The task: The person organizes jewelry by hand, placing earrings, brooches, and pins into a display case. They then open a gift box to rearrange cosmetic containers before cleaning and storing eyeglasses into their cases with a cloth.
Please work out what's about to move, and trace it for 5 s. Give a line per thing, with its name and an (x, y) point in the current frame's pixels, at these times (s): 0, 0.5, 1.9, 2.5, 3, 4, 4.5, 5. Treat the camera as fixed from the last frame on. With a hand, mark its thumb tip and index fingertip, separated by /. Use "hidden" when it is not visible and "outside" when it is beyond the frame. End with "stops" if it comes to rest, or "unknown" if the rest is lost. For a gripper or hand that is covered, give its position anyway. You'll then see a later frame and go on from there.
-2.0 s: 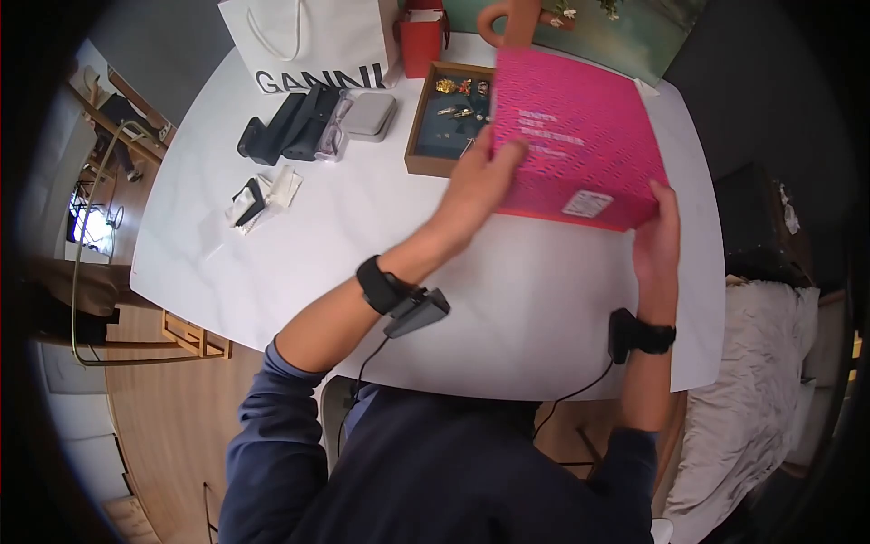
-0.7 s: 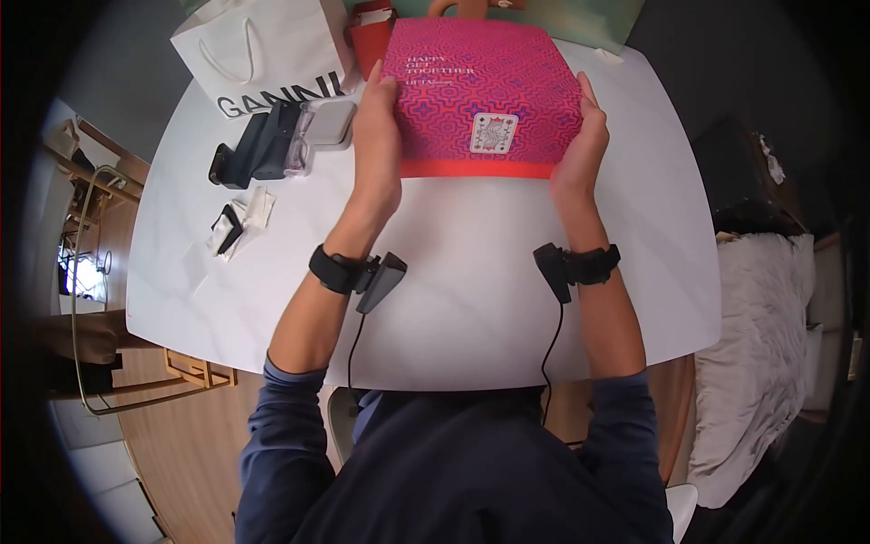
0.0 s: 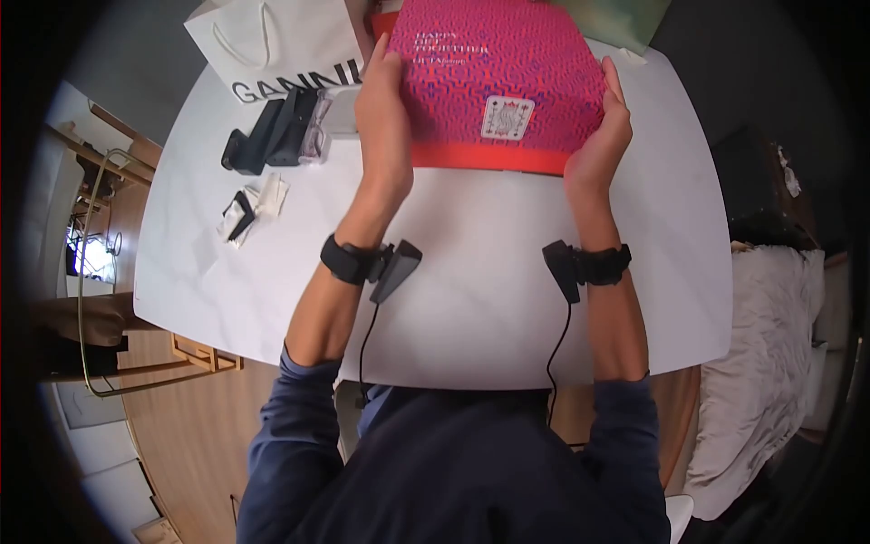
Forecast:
pink patterned box lid: (496, 73) (493, 72) (495, 54) (299, 271) (309, 270) stops
red box with shredded paper: (487, 155) (484, 151) (486, 97) stops
tall white carton: hidden hidden hidden (503, 72) (507, 79) (648, 75) (629, 226) (629, 226)
tall black carton: hidden hidden hidden (542, 73) (546, 75) (681, 76) (656, 152) (656, 152)
left hand: (387, 51)/(391, 33) (380, 46)/(386, 28) (298, 7)/outside (229, 344)/(223, 314) (518, 27)/(502, 41) (658, 104)/(627, 61) (517, 103)/(533, 91) (411, 86)/(452, 83)
right hand: (615, 87)/(601, 53) (611, 78)/(596, 43) (637, 54)/(617, 23) (379, 355)/(355, 284) (568, 64)/(567, 56) (687, 108)/(683, 96) (658, 105)/(655, 88) (451, 49)/(462, 25)

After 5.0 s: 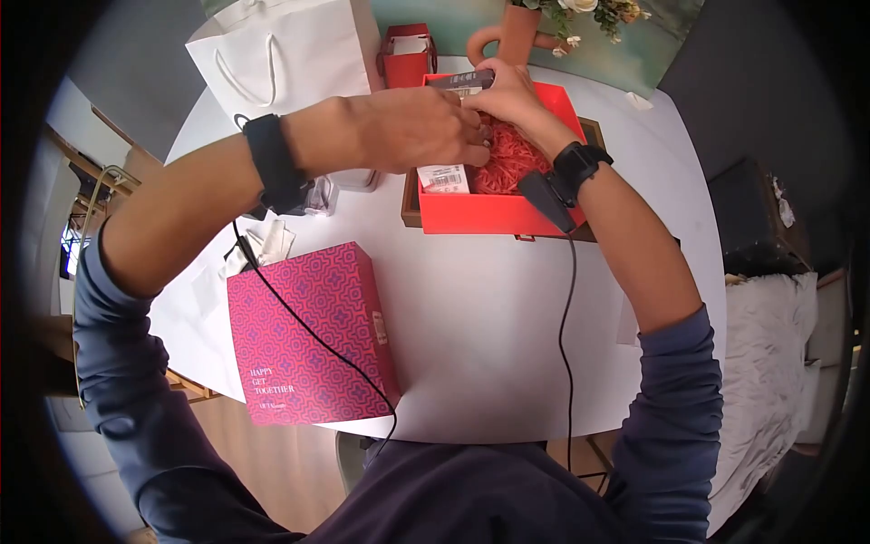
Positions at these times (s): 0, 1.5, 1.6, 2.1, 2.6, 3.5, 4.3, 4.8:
small white carton: (442, 163) (563, 345) stops
slim dark lipstick carton: (462, 82) (579, 299) (595, 302) stops
slim gold carton: (459, 95) (582, 321) (586, 331) stops
small red gift box with bow: hidden hidden hidden (471, 93) (441, 37) (455, 46) (416, 89) (469, 354)
small blue jar with silver lid: hidden (472, 129) (472, 129) (482, 131) (473, 130) (467, 133) (521, 95) (521, 75)
left hand: (428, 151)/(472, 152) (455, 133)/(494, 116) (456, 134)/(494, 119) (460, 122)/(482, 96) (431, 21)/(433, 16) (418, 53)/(444, 65) (385, 78)/(392, 101) (480, 335)/(473, 326)
right hand: (466, 98)/(478, 70) (594, 326)/(594, 282) (596, 291)/(593, 249) (504, 145)/(485, 129) (495, 114)/(482, 97) (476, 133)/(462, 118) (525, 85)/(514, 86) (517, 78)/(509, 68)

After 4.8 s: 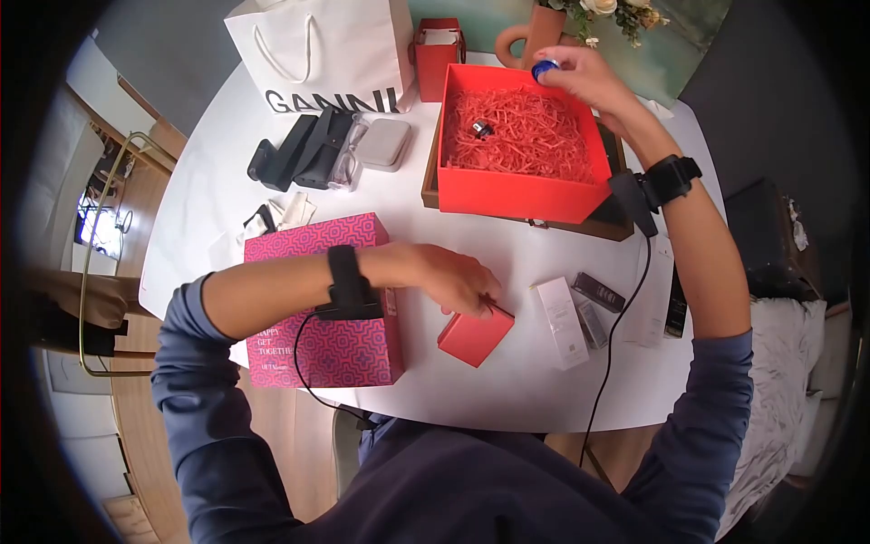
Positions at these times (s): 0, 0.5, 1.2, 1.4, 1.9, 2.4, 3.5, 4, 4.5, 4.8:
small red gift box with bow: (476, 333) (484, 327) (484, 327) (484, 327) (484, 327) (484, 327) (484, 327) (522, 291) (564, 167) (494, 41)
small blue jar with silver lid: (545, 71) (574, 102) (609, 84) (594, 91) (509, 269) stops
small dark jar with silver lid: (481, 129) (484, 129) (477, 47) (470, 45) (466, 173) (461, 284) stops
left hand: (488, 316)/(482, 308) (471, 128)/(490, 126) (481, 48)/(487, 53) (473, 33)/(491, 45) (437, 287)/(460, 269) (486, 249)/(492, 231) (515, 103)/(478, 113) (432, 72)/(457, 119) (553, 165)/(565, 107) (519, 70)/(490, 8)
right hand: (541, 73)/(534, 64) (575, 87)/(561, 82) (596, 75)/(579, 79) (582, 64)/(571, 77) (518, 276)/(508, 262) (511, 280)/(501, 265) (541, 305)/(519, 282) (520, 305)/(498, 265) (579, 170)/(563, 163) (529, 26)/(511, 26)

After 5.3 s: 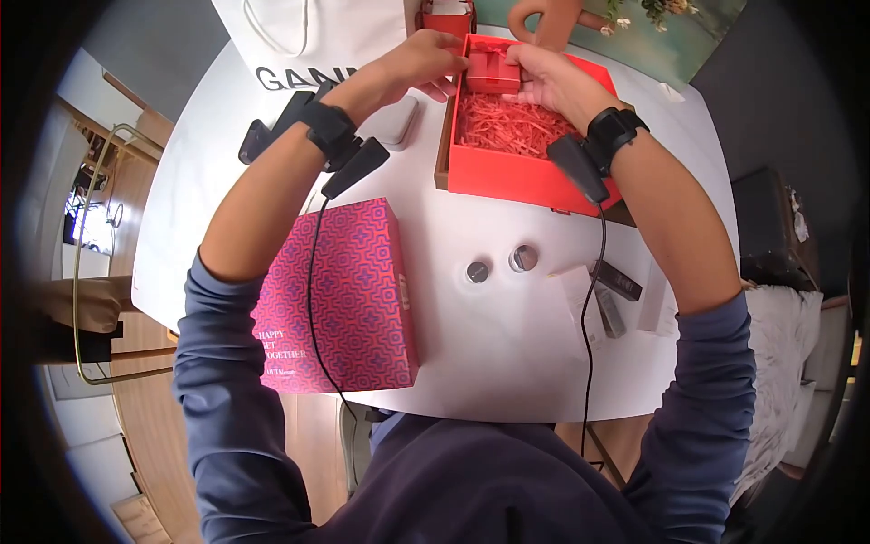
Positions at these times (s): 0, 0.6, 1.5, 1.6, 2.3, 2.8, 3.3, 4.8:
small red gift box with bow: (493, 69) (524, 66) (497, 70) stops
small blue jar with silver lid: (523, 258) (523, 258) (523, 258) (523, 258) (621, 333) (528, 75) (495, 88) (499, 92)
left hand: (470, 59)/(468, 51) (467, 64)/(467, 54) (476, 67)/(460, 45) (483, 71)/(474, 52) (504, 388)/(477, 364) (480, 68)/(478, 56) (475, 82)/(476, 71) (593, 284)/(618, 261)
right hand: (499, 56)/(497, 54) (530, 53)/(527, 53) (537, 63)/(532, 68) (557, 83)/(550, 80) (606, 343)/(602, 299) (529, 91)/(532, 71) (504, 98)/(512, 76) (622, 328)/(637, 281)

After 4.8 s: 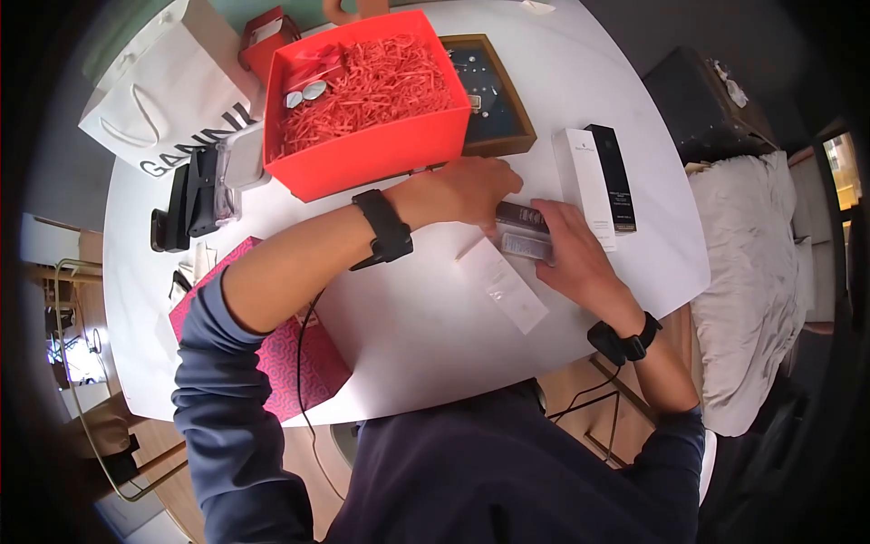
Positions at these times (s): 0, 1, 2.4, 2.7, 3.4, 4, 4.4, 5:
small white carton: (503, 284) (503, 284) (503, 284) (503, 284) (503, 284) (503, 284) (501, 270) (520, 241)
slim dark lipstick carton: (522, 219) (296, 157) (429, 159) (455, 119) (332, 37) (308, 56) (316, 54) (316, 54)
slim gold carton: (523, 245) (281, 161) (210, 74) (241, 61) (304, 48) stops
left hand: (490, 230)/(511, 196) (243, 152)/(324, 138) (210, 87)/(226, 79) (239, 72)/(251, 70) (296, 56)/(289, 42) (302, 67)/(279, 43) (241, 72)/(233, 57) (500, 258)/(467, 248)
right hand: (543, 264)/(538, 208) (345, 154)/(323, 64) (461, 84)/(395, 78) (469, 44)/(413, 31) (356, 17)/(362, 16) (383, 94)/(378, 84) (513, 304)/(525, 256) (640, 224)/(652, 196)

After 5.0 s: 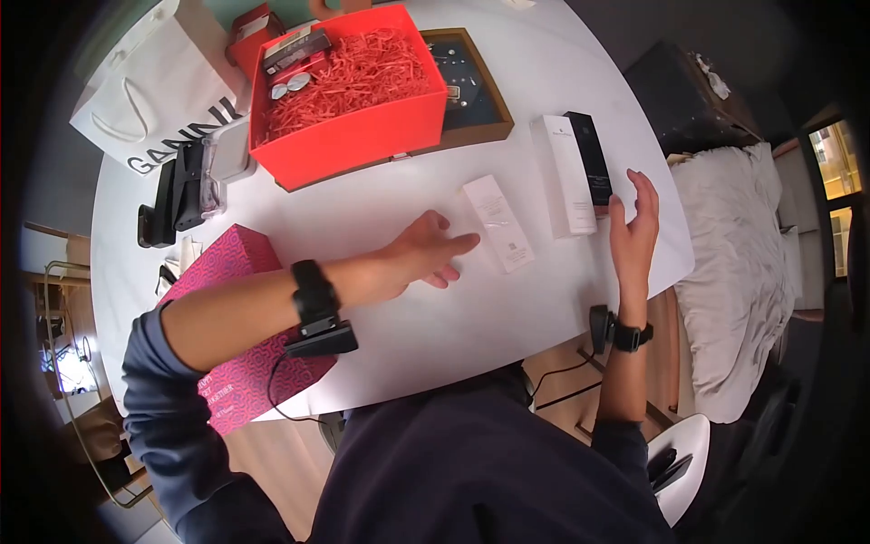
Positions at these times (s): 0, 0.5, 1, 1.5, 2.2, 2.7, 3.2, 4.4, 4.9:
tall white carton: (565, 174) (565, 174) (565, 174) (565, 174) (586, 148) (331, 11) (341, 30) (348, 41) (347, 43)
tall black carton: (591, 162) (591, 162) (591, 162) (591, 162) (618, 158) outside (394, 12) (398, 30) (397, 31)
small white carton: (498, 223) (487, 189) (271, 93) (264, 109) stops
left hand: (478, 238)/(447, 232) (490, 242)/(463, 182) (219, 93)/(231, 99) (257, 60)/(244, 48) (576, 191)/(559, 155) (334, 7)/(312, 1) (339, 38)/(321, 24) (328, 45)/(321, 37) (330, 46)/(320, 39)
right hand: (617, 204)/(628, 176) (500, 248)/(514, 213) (268, 74)/(277, 77) outside (612, 201)/(624, 163) (412, 7)/outside (411, 35)/(416, 5) (412, 55)/(419, 19) (409, 55)/(419, 20)

